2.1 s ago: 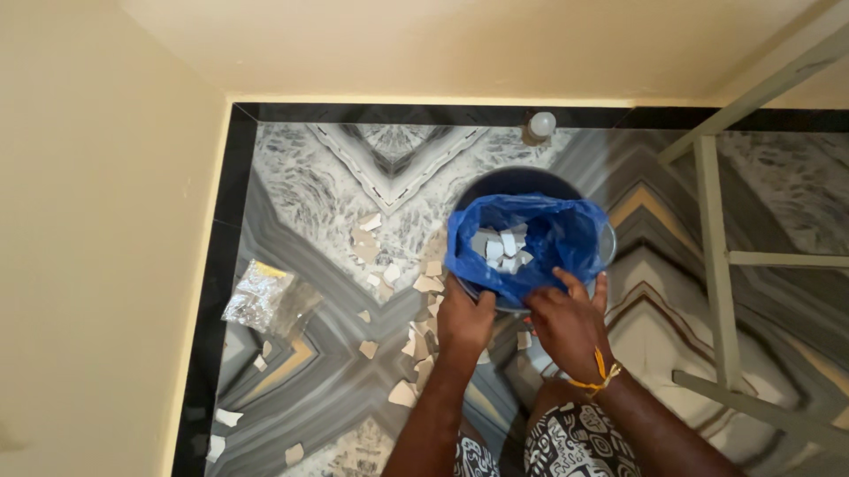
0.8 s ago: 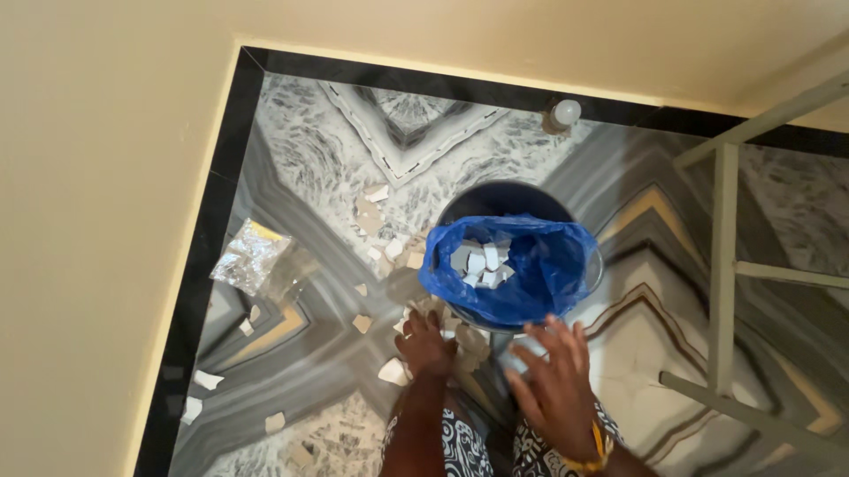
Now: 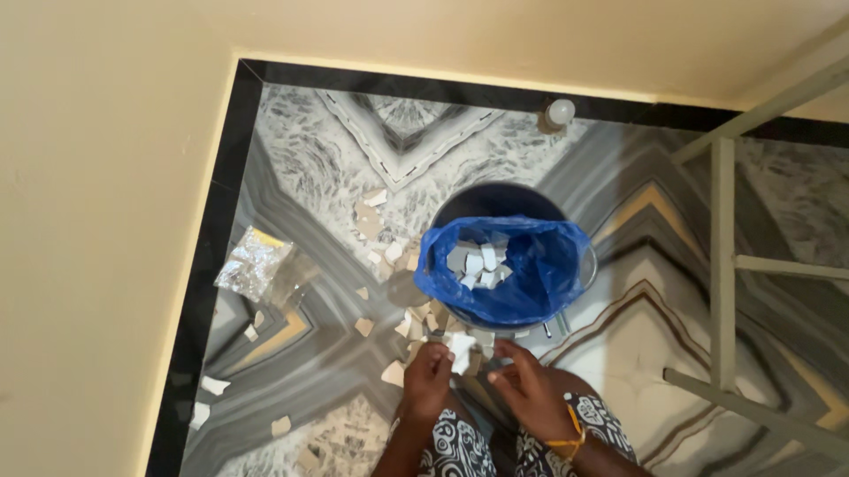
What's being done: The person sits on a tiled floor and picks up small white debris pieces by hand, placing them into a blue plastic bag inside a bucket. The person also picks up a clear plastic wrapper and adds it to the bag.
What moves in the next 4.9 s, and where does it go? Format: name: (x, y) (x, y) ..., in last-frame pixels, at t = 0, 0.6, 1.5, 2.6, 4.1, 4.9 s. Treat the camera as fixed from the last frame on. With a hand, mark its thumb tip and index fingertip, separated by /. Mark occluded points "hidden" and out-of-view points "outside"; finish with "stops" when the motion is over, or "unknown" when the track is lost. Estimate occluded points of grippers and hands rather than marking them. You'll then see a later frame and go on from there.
jagged white shard: (459, 351) (526, 306) (510, 247) stops
thin greyish shard: hidden hidden hidden (471, 351) (464, 229) (464, 229)
grey-beige flat shard: hidden hidden hidden hidden (485, 336) (463, 339)
left hand: (451, 357)/(448, 354) (465, 344)/(466, 338) (456, 338)/(454, 325) (470, 365)/(463, 358) (472, 326)/(468, 327) (436, 342)/(435, 330)
right hand: (494, 380)/(497, 349) (534, 302)/(536, 289) (531, 325)/(529, 306) (526, 331)/(519, 313) (499, 351)/(499, 336) (473, 344)/(479, 337)

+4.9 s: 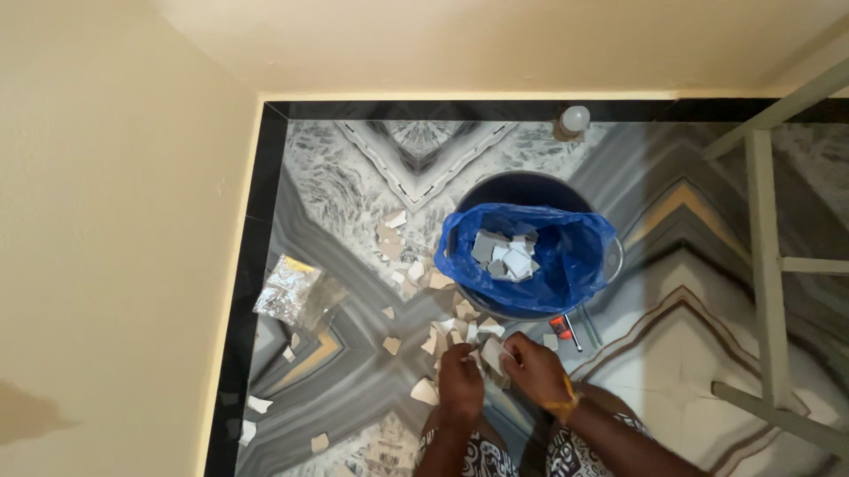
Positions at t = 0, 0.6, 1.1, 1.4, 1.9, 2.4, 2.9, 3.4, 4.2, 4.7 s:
grey-beige flat shard: (494, 354) (499, 275) (499, 275) (499, 275) (499, 275) (499, 275) (499, 275) (499, 275) hidden hidden
large rectangular white shard: hidden hidden hidden hidden (515, 357) (518, 342) (516, 318) (542, 254) (496, 245) (496, 245)
left hand: (467, 357)/(467, 345) (512, 378)/(514, 370) (518, 385)/(517, 369) (507, 371)/(507, 369) (507, 361)/(491, 342) (505, 344)/(500, 339) (493, 311)/(493, 305) (474, 323)/(475, 317) (470, 345)/(471, 339) (465, 353)/(456, 335)
right hand: (504, 359)/(511, 352) (537, 353)/(534, 331) (552, 367)/(550, 349) (542, 377)/(540, 358) (524, 357)/(522, 336) (534, 354)/(527, 318) (542, 329)/(536, 320) (556, 279)/(557, 268) (525, 388)/(519, 376) (511, 369)/(508, 351)

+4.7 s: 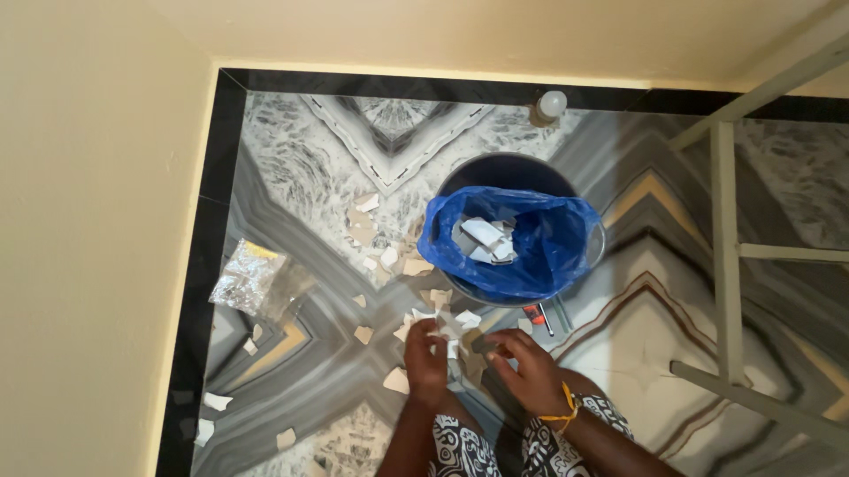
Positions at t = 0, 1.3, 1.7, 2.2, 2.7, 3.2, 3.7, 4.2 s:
small angular white shard: (444, 331) (506, 227) stops
triangular white shard: hidden (444, 324) (472, 348) (520, 269) (487, 263) stops
small squarish off-white shard: hidden hidden hidden hidden hidden hidden (487, 331) (528, 257)
small white shard: hidden hidden hidden hidden hidden hidden (477, 336) (480, 309)
left hand: (442, 341)/(433, 323) (442, 324)/(437, 323) (466, 352)/(458, 344) (455, 321)/(452, 315) (463, 323)/(460, 306) (445, 331)/(450, 318) (486, 347)/(467, 334) (474, 321)/(471, 308)
right hand: (490, 357)/(487, 338) (504, 335)/(503, 318) (484, 351)/(482, 319) (537, 279)/(531, 265) (559, 287)/(549, 272) (519, 349)/(507, 341) (496, 348)/(493, 325) (557, 279)/(555, 255)

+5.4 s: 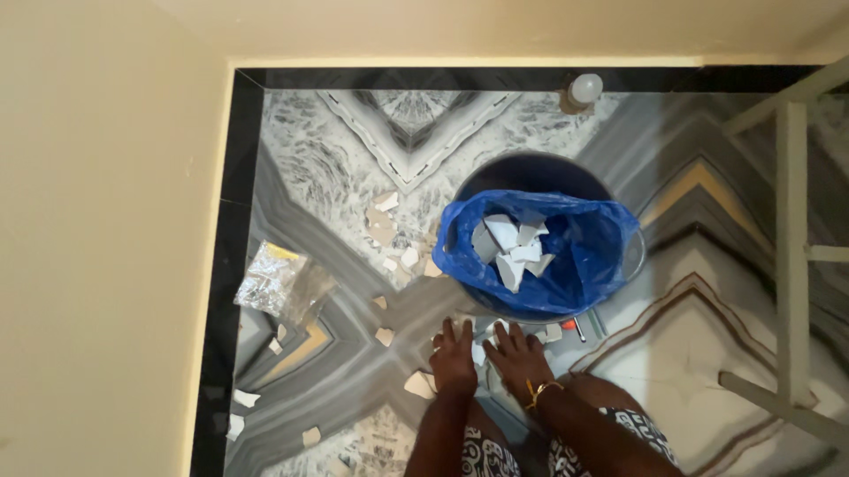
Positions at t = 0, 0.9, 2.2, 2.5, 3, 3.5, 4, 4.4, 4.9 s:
pointed off-white shard: hidden (451, 319) (509, 269) (516, 260) (516, 260) hidden hidden hidden hidden
beige flat shard: hidden hidden (558, 306) (564, 284) (563, 261) (543, 271) stops
left hand: (465, 357)/(467, 321) (470, 350)/(458, 321) (506, 294)/(478, 253) (500, 312)/(488, 284) (498, 314)/(492, 292) (468, 332)/(459, 323) (512, 377)/(502, 360) (500, 384)/(498, 373) (501, 376)/(497, 357)
right hand: (507, 376)/(485, 342) (503, 358)/(489, 329) (564, 318)/(559, 298) (581, 284)/(578, 267) (582, 269)/(587, 257) (562, 317)/(556, 302) (528, 351)/(527, 333) (529, 355)/(516, 330) (530, 352)/(525, 343)

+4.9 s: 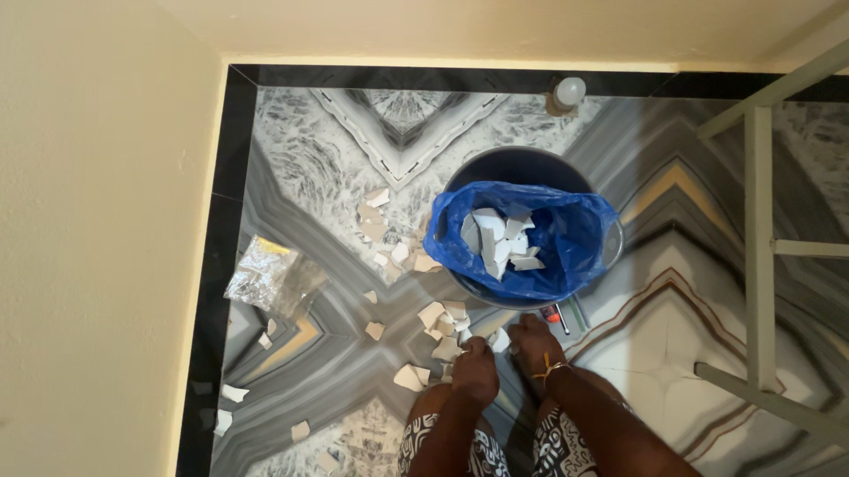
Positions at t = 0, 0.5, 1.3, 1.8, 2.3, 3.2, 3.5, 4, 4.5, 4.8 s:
left hand: (489, 370)/(485, 352) (491, 361)/(483, 332) (502, 363)/(502, 336) (497, 355)/(508, 322) (495, 351)/(490, 332) (487, 303)/(486, 288) (497, 291)/(495, 275) (497, 336)/(493, 317) (478, 348)/(473, 333) (483, 357)/(476, 342)
right hand: (517, 346)/(512, 337) (527, 350)/(531, 344) (547, 316)/(544, 300) (519, 343)/(513, 325) (508, 318)/(508, 307) (552, 268)/(545, 252) (548, 322)/(545, 312) (517, 346)/(513, 331) (522, 349)/(515, 323) (521, 346)/(514, 332)

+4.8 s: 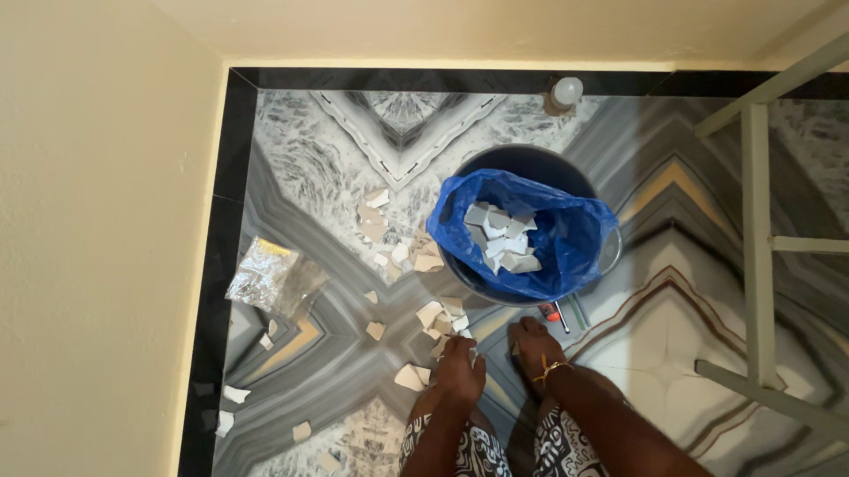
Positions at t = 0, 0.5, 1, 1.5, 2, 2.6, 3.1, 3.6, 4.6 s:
tiny white chip: hidden hidden hidden (500, 330) (498, 329) (551, 298) hidden hidden hidden
left hand: (481, 356)/(474, 342) (479, 360)/(471, 346) (507, 349)/(498, 325) (496, 328)/(489, 320) (496, 329)/(497, 322) (479, 327)/(480, 323) (498, 327)/(496, 320) (499, 329)/(497, 321) (483, 306)/(478, 294)
right hand: (519, 346)/(512, 331) (522, 348)/(511, 335) (526, 340)/(527, 329) (501, 332)/(498, 318) (497, 330)/(494, 323) (554, 308)/(560, 298) (558, 345)/(556, 334) (552, 345)/(550, 334) (534, 275)/(528, 264)

